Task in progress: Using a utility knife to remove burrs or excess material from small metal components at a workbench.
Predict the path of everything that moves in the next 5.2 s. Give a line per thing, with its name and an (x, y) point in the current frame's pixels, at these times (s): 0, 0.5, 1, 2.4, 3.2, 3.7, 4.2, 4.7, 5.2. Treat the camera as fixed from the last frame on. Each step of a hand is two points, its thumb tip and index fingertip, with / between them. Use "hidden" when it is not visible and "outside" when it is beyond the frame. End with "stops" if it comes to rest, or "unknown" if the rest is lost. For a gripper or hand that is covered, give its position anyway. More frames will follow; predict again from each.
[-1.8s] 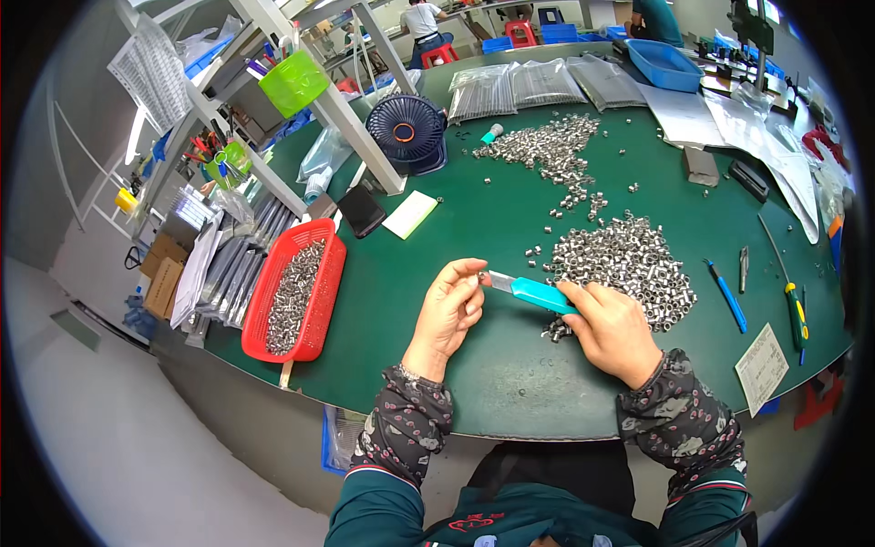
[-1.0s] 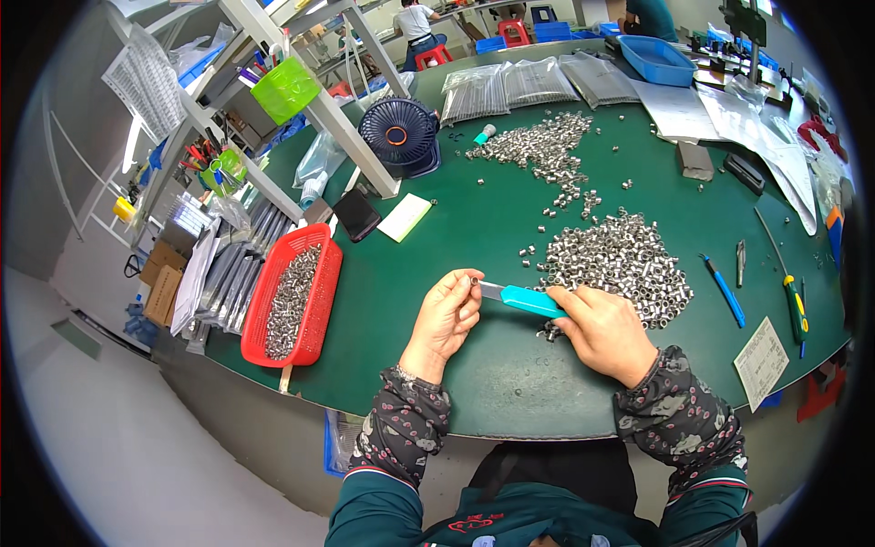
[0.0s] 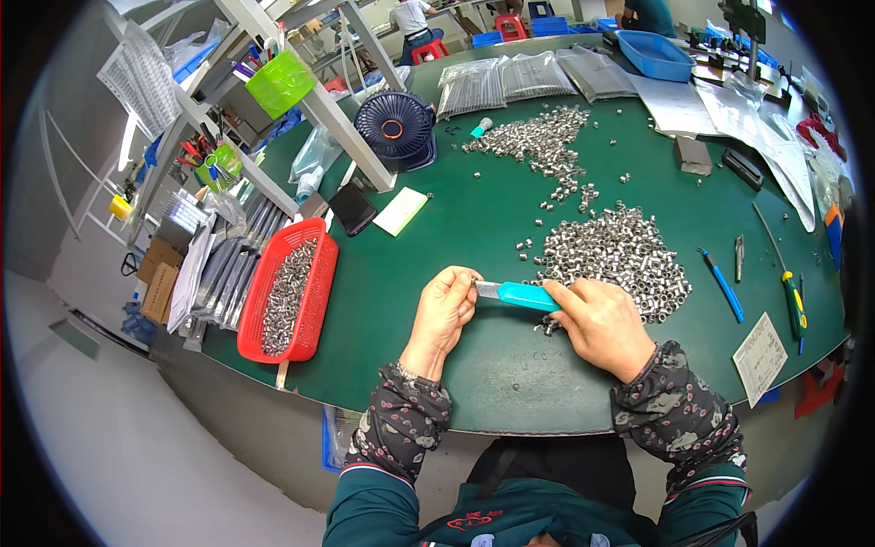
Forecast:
teal utility knife: (524, 295) (522, 297) (524, 300) (525, 295) (515, 344) (525, 296) (523, 298) (530, 283) (526, 295)
small metal sleeve: (473, 282) (472, 287) (475, 294) (474, 279) (458, 265) (457, 268) (474, 277) (467, 273) (474, 274)
left hand: (464, 269)/(477, 279) (463, 267)/(475, 283) (470, 274)/(471, 297) (467, 279)/(472, 273) (448, 264)/(457, 261) (449, 265)/(461, 260) (464, 271)/(472, 272) (457, 267)/(470, 270) (467, 271)/(472, 265)
right hand: (558, 318)/(551, 288) (557, 319)/(550, 288) (568, 312)/(553, 284) (559, 317)/(551, 287) (555, 346)/(539, 326) (560, 324)/(553, 290) (554, 320)/(551, 298) (564, 313)/(561, 280) (557, 321)/(555, 291)

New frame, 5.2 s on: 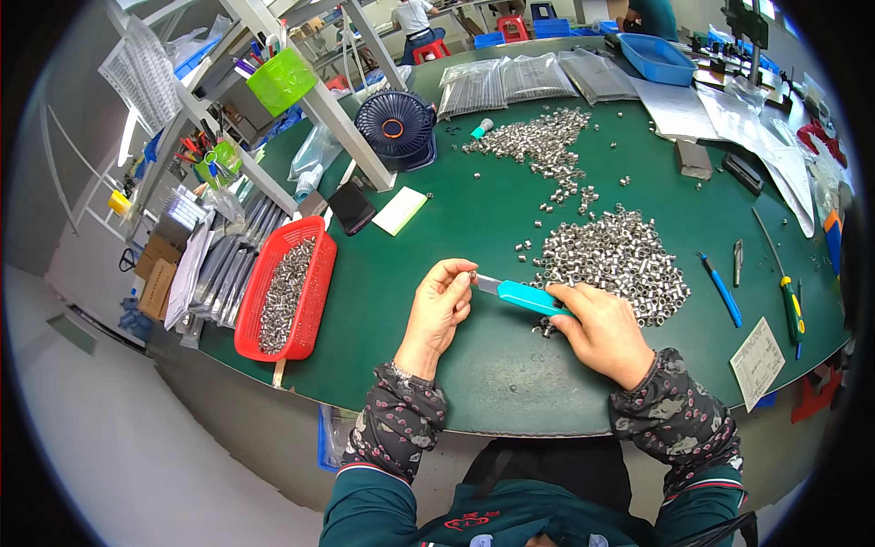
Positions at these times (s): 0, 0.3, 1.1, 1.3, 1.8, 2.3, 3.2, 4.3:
teal utility knife: (525, 297) (526, 300) (546, 254) (545, 260) (526, 291) stops
small metal sleeve: hidden hidden hidden (492, 264) (472, 269) (475, 277) (476, 272) (472, 268)
left hand: (466, 272)/(471, 266) (469, 281)/(474, 273) (517, 293)/(511, 280) (489, 264)/(491, 263) (460, 263)/(471, 263) (464, 267)/(477, 274) (467, 268)/(476, 266) (463, 265)/(479, 262)
right hand: (556, 324)/(554, 294) (559, 322)/(553, 295) (577, 288)/(578, 253) (575, 291)/(576, 256) (559, 314)/(553, 286) stops

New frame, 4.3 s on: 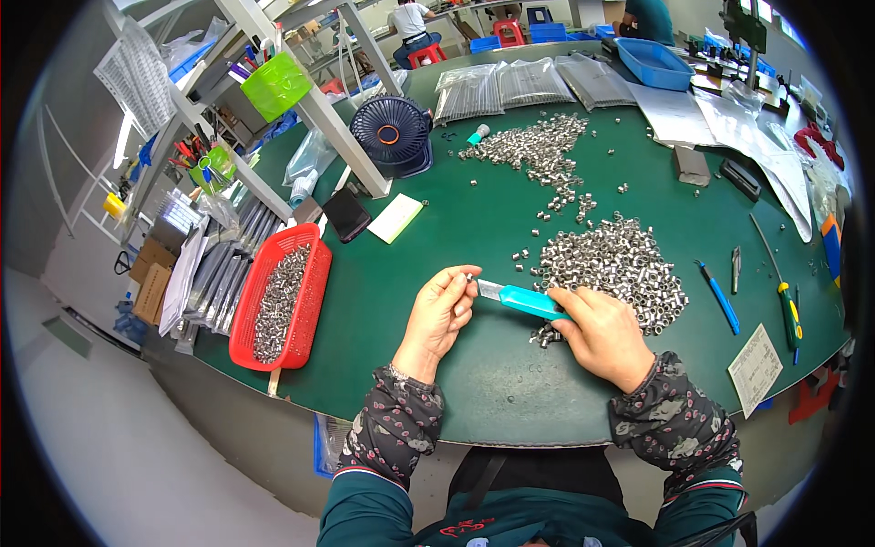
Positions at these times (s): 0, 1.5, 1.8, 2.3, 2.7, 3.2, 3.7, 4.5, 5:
teal utility knife: (526, 301) (523, 304) (522, 303) (551, 256) (547, 262) (530, 289) (527, 299) (535, 286) (531, 293)
small metal sleeve: (518, 267) (518, 267) (518, 267) (518, 267) (500, 267) (476, 269) stops
left hand: (460, 274)/(476, 270) (463, 277)/(475, 276) (471, 284)/(481, 286) (509, 275)/(504, 269) (514, 271)/(504, 264) (471, 275)/(473, 266) (471, 275)/(475, 269) (462, 266)/(477, 270) (464, 270)/(473, 266)
right hand: (560, 325)/(556, 294) (556, 328)/(551, 300) (561, 327)/(552, 294) (580, 291)/(584, 256) (578, 294)/(579, 259) (562, 315)/(559, 284) (559, 322)/(555, 292) (566, 313)/(564, 279) (562, 319)/(558, 287)

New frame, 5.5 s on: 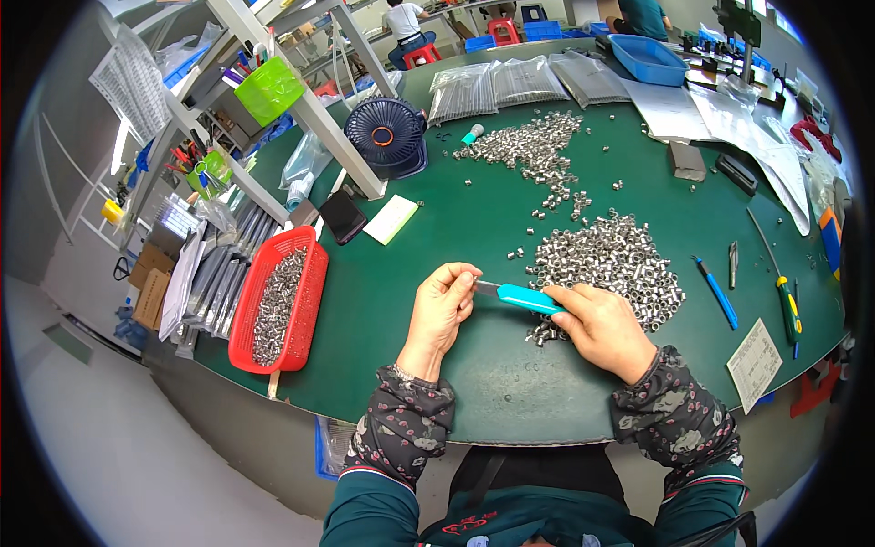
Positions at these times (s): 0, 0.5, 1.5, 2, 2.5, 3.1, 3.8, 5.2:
teal utility knife: (526, 294) (525, 296) (505, 346) (540, 265) (537, 270) (522, 305) (523, 301) (528, 291)
small metal sleeve: (511, 254) (511, 254) (511, 254) (497, 257) (480, 259) (466, 281) (472, 283) (463, 271)
left hand: (469, 272)/(477, 273) (468, 270)/(479, 277) (438, 259)/(453, 282) (499, 255)/(497, 250) (474, 251)/(474, 252) (457, 277)/(461, 272) (465, 274)/(472, 281) (454, 266)/(469, 263)

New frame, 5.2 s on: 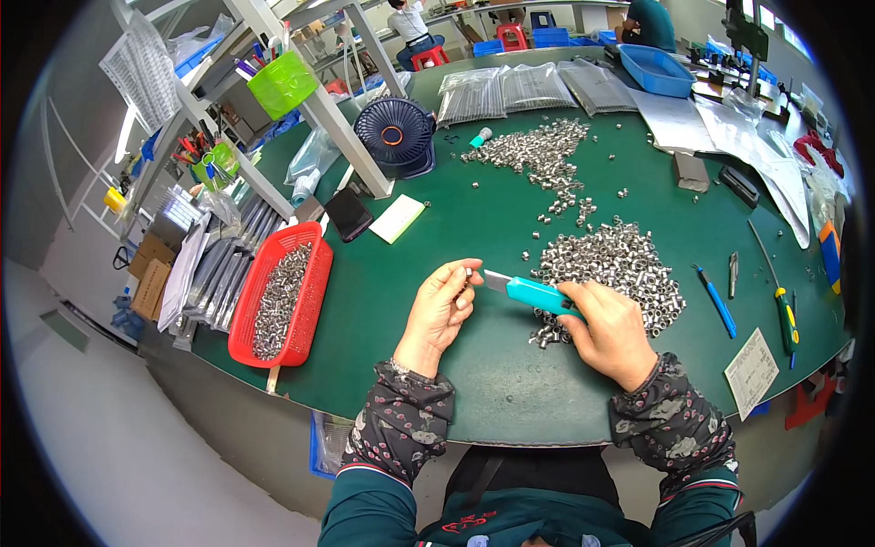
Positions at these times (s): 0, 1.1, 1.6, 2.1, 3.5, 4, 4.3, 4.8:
teal utility knife: (533, 294) (530, 307) (542, 283) (532, 296) (558, 254) (546, 269) (530, 296) (526, 303)
small metal sleeve: (525, 256) (525, 256) (525, 256) (525, 256) hidden (486, 272) (477, 279) (476, 282)
left hand: (459, 266)/(474, 265) (472, 273)/(482, 280) (465, 269)/(477, 283) (464, 272)/(476, 270) (516, 258)/(504, 253) (476, 267)/(476, 270) (466, 277)/(476, 276) (467, 273)/(478, 278)
right hand: (565, 321)/(565, 291) (559, 329)/(557, 303) (572, 311)/(572, 278) (562, 320)/(562, 289) (583, 291)/(591, 258) (572, 297)/(579, 267) (560, 320)/(560, 291) (558, 326)/(552, 300)

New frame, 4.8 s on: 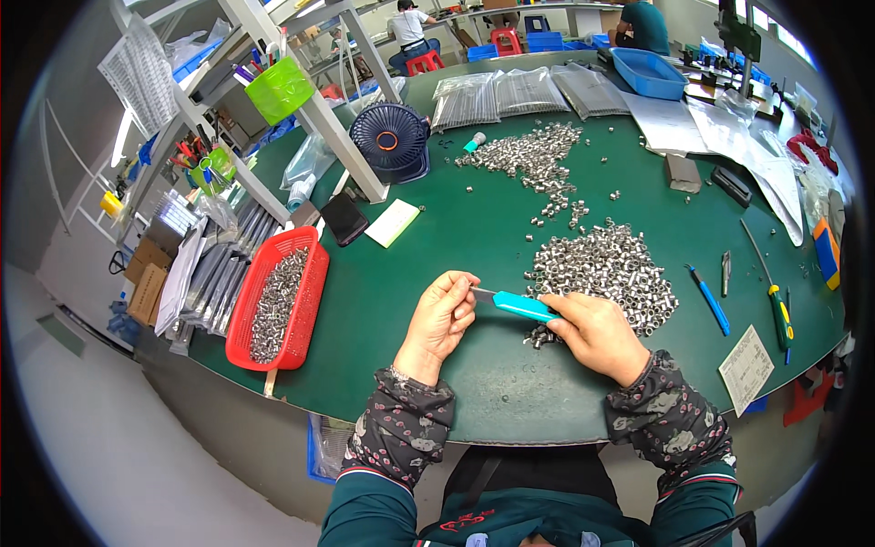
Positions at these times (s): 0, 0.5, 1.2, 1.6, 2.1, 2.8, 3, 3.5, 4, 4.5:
teal utility knife: (520, 305) (519, 305) (518, 304) (526, 290) (521, 299) (517, 306) (531, 285) (522, 301) (545, 263) (538, 265)
left hand: (461, 276)/(472, 280) (462, 275)/(471, 288) (459, 273)/(467, 295) (456, 272)/(472, 277) (455, 274)/(469, 274) (461, 275)/(474, 288) (454, 272)/(469, 282) (458, 276)/(467, 278) (452, 277)/(460, 280) (516, 304)/(513, 291)
right hand: (552, 327)/(546, 302) (553, 325)/(547, 297) (553, 328)/(549, 296) (560, 317)/(559, 286) (556, 325)/(552, 294) (550, 332)/(546, 301) (561, 315)/(562, 283) (551, 326)/(551, 298) (571, 296)/(574, 265) (567, 297)/(572, 266)

